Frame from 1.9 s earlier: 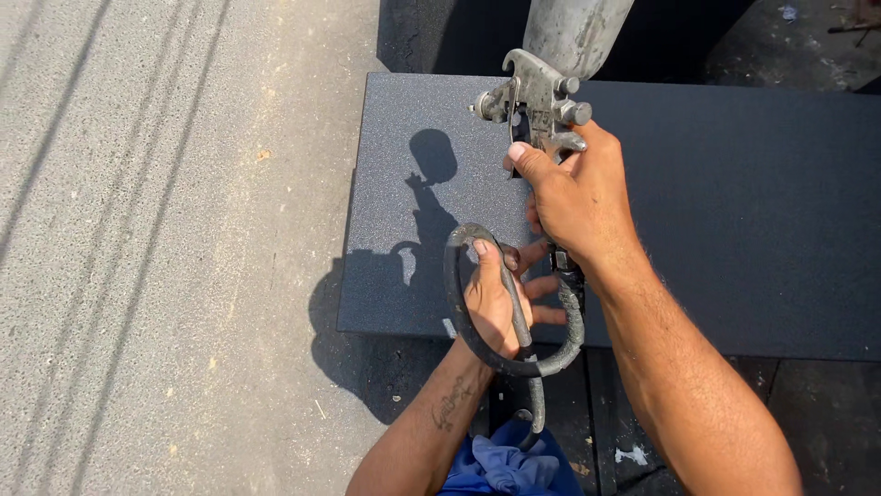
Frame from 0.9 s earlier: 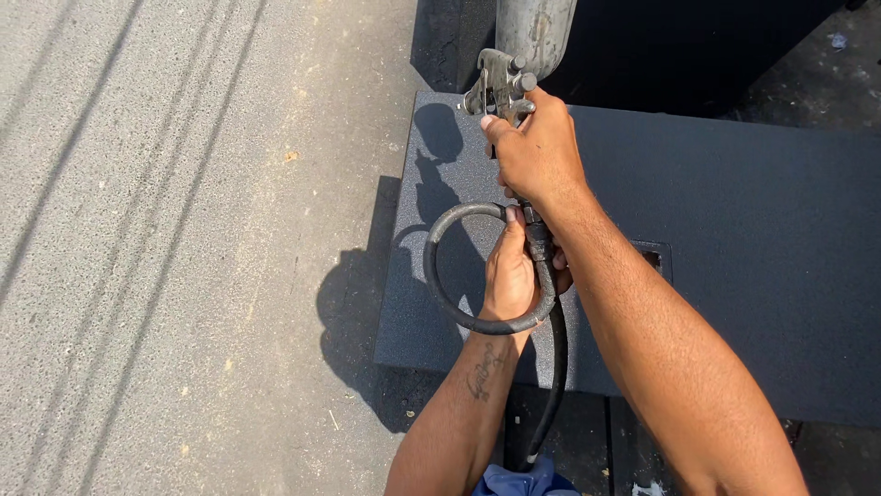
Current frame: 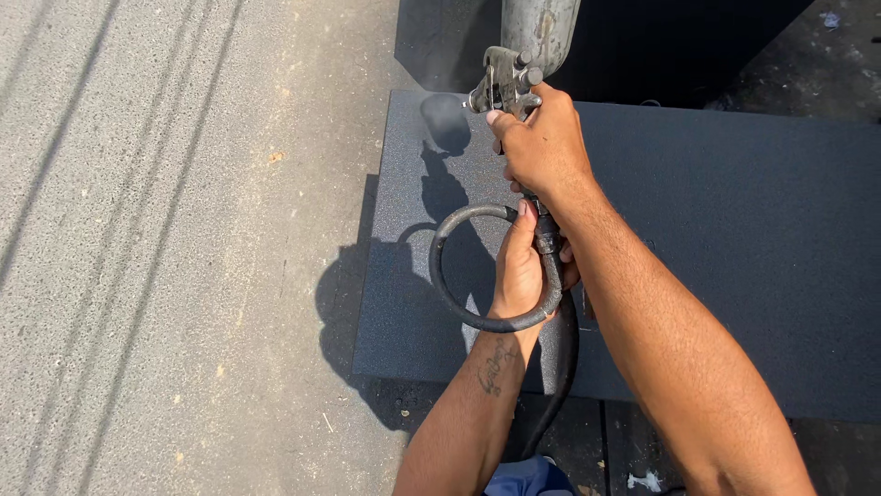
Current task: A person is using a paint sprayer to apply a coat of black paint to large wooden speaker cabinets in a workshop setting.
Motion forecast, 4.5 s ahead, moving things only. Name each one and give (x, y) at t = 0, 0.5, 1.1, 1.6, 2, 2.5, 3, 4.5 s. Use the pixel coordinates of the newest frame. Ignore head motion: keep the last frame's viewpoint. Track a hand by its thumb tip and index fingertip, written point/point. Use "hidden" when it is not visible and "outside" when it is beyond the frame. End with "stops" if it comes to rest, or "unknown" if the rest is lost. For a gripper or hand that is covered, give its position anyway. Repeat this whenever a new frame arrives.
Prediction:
metal paint spray gun with cup: (512, 80) (750, 84) outside outside outside outside (750, 126) outside
black rubber air hose: (498, 325) (678, 341) outside outside outside outside (769, 464) outside
left hand: (524, 202)/(559, 235) (731, 210)/(772, 260) outside outside outside outside (745, 368)/(756, 298) outside
right hand: (493, 114)/(501, 111) (718, 114)/(714, 113) outside outside outside outside (720, 171)/(718, 167) outside

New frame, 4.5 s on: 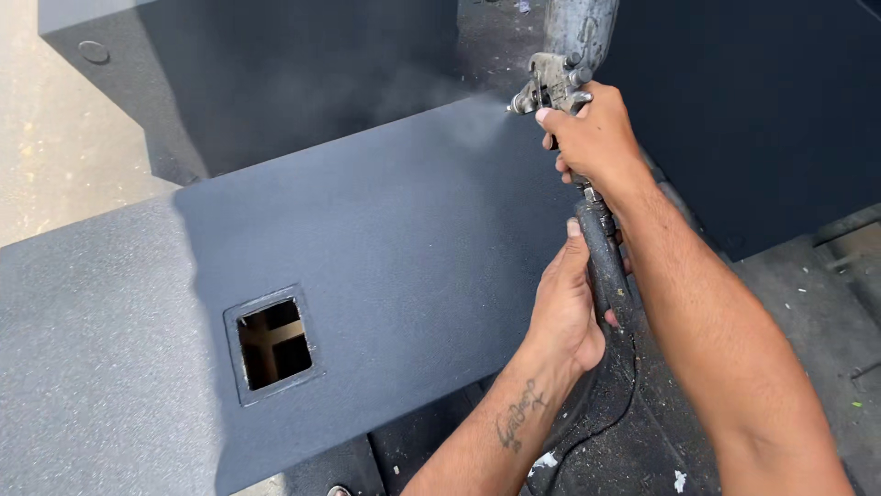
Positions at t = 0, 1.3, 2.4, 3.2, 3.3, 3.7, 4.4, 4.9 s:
metal paint spray gun with cup: (556, 80) (381, 159) (128, 297) (641, 137) (683, 127) (759, 121) (414, 258) outside
black rubber air hose: (614, 296) (471, 394) outside (680, 325) (727, 335) (845, 343) outside outside
left hand: (575, 218)/(614, 233) (460, 329)/(460, 336) (214, 458)/(267, 447) (629, 296)/(631, 314) (662, 295)/(659, 311) (757, 327)/(716, 320) outside/(442, 355) outside
right hand: (542, 113)/(547, 113) (379, 198)/(380, 191) (140, 340)/(138, 316) (619, 166)/(619, 162) (656, 155)/(659, 155) (729, 150)/(737, 143) (416, 314)/(420, 291) outside

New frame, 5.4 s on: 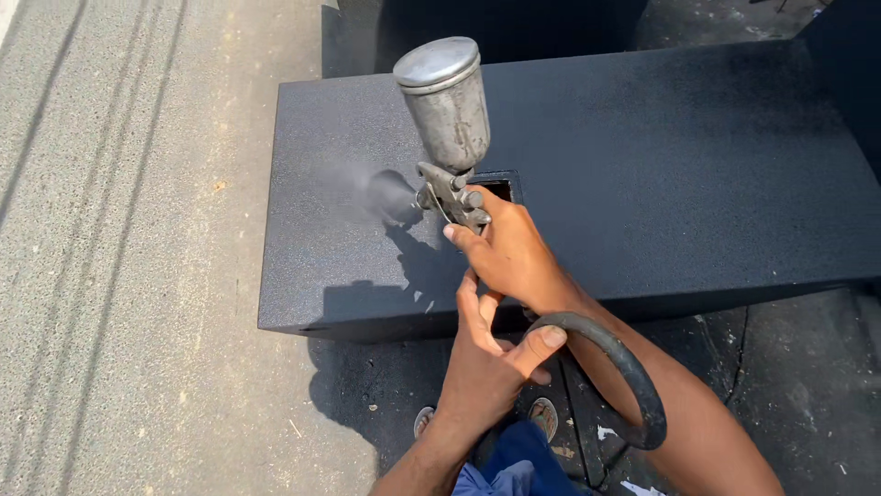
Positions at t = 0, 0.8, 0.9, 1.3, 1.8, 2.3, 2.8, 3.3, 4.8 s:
metal paint spray gun with cup: (453, 183) outside outside outside (846, 180) (466, 195) (358, 245) (707, 194) (717, 231)
black rubber air hose: (630, 369) outside outside outside outside (619, 365) (531, 403) outside outside
left hand: (557, 333)/(490, 254) outside outside outside outside/(846, 277) (553, 341)/(491, 290) (457, 386)/(398, 339) (805, 361)/(694, 296) (807, 412)/(721, 345)
right hand: (454, 231)/(453, 200) outside outside outside (816, 225)/(816, 216) (462, 245)/(466, 209) (366, 296)/(366, 257) (690, 244)/(690, 232) (696, 281)/(698, 258)

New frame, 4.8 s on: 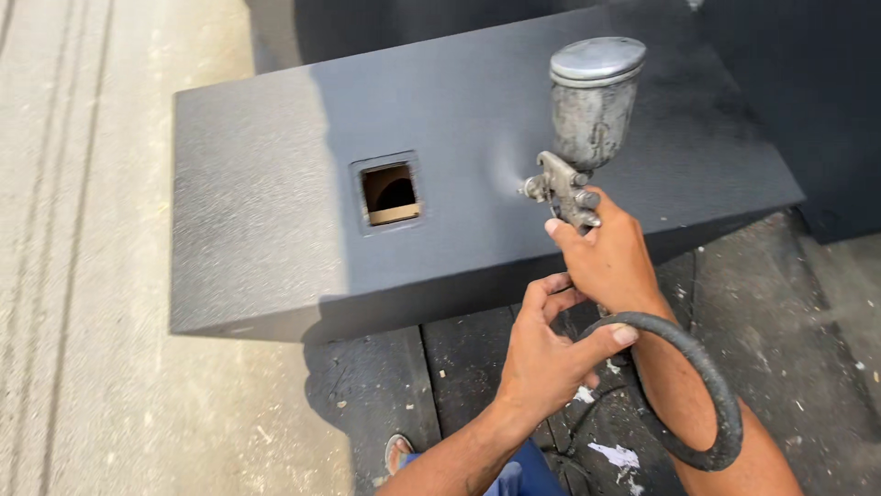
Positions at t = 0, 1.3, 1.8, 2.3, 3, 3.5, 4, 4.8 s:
metal paint spray gun with cup: (571, 176) (551, 201) (862, 165) outside (458, 264) (147, 361) (454, 286) outside
black rubber air hose: (709, 372) (700, 395) outside outside (583, 441) (318, 478) (612, 467) outside
left hand: (626, 332)/(578, 284) (624, 355)/(559, 302) outside/(825, 259) outside (519, 415)/(481, 360) (240, 482)/(227, 438) (540, 438)/(492, 398) outside
right hand: (557, 227)/(563, 206) (541, 251)/(542, 230) (821, 201)/(822, 201) outside (452, 309)/(455, 289) (159, 408)/(161, 358) (454, 338)/(453, 324) outside

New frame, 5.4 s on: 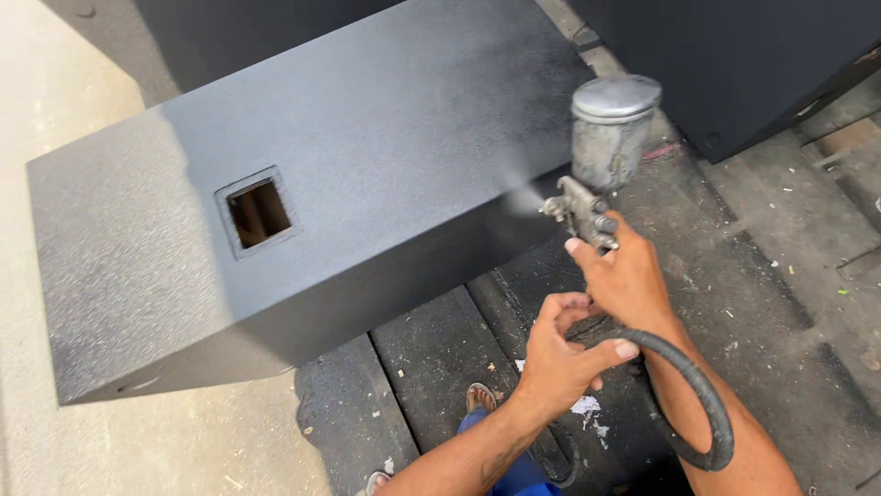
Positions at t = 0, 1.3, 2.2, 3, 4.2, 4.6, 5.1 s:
metal paint spray gun with cup: (586, 201) (353, 291) (745, 135) (121, 397) (574, 264) (718, 189) (590, 253)
black rubber air hose: (699, 383) (462, 440) (814, 291) outside (636, 431) (740, 340) (641, 403)
left hand: (632, 347)/(591, 308) (416, 420)/(396, 382) (754, 256)/(712, 227) outside/(193, 476) (592, 401)/(559, 344) (713, 309)/(677, 265) (613, 382)/(587, 327)
right hand: (577, 246)/(586, 226) (345, 336)/(361, 300) (722, 162)/(737, 153) (130, 439)/(132, 388) (561, 302)/(571, 272) (695, 219)/(706, 207) (577, 288)/(594, 265)

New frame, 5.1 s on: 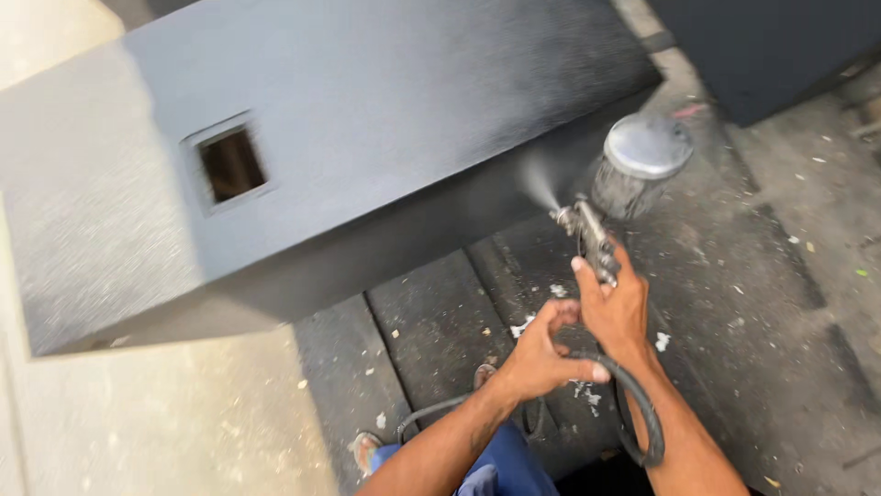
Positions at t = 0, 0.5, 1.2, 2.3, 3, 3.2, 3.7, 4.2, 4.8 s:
metal paint spray gun with cup: (599, 227) (257, 384) (173, 451) (297, 413) (273, 392) (278, 386) (297, 369) (372, 338) (489, 302)
black rubber air hose: (639, 394) outside outside outside (317, 487) (319, 475) (334, 450) (398, 423) (493, 394)
left hand: (610, 371)/(588, 308) outside/(298, 454) outside outside/(331, 490) (303, 466)/(299, 457) (305, 454)/(300, 447) (313, 438)/(314, 427) (378, 409)/(382, 398) (480, 370)/(480, 367)
right hand: (580, 266)/(603, 240) (265, 428)/(269, 385) (176, 494)/(185, 441) (277, 461)/(271, 439) (268, 416)/(274, 396) (275, 407)/(281, 388) (292, 386)/(295, 370) (364, 353)/(374, 340) (477, 314)/(486, 310)

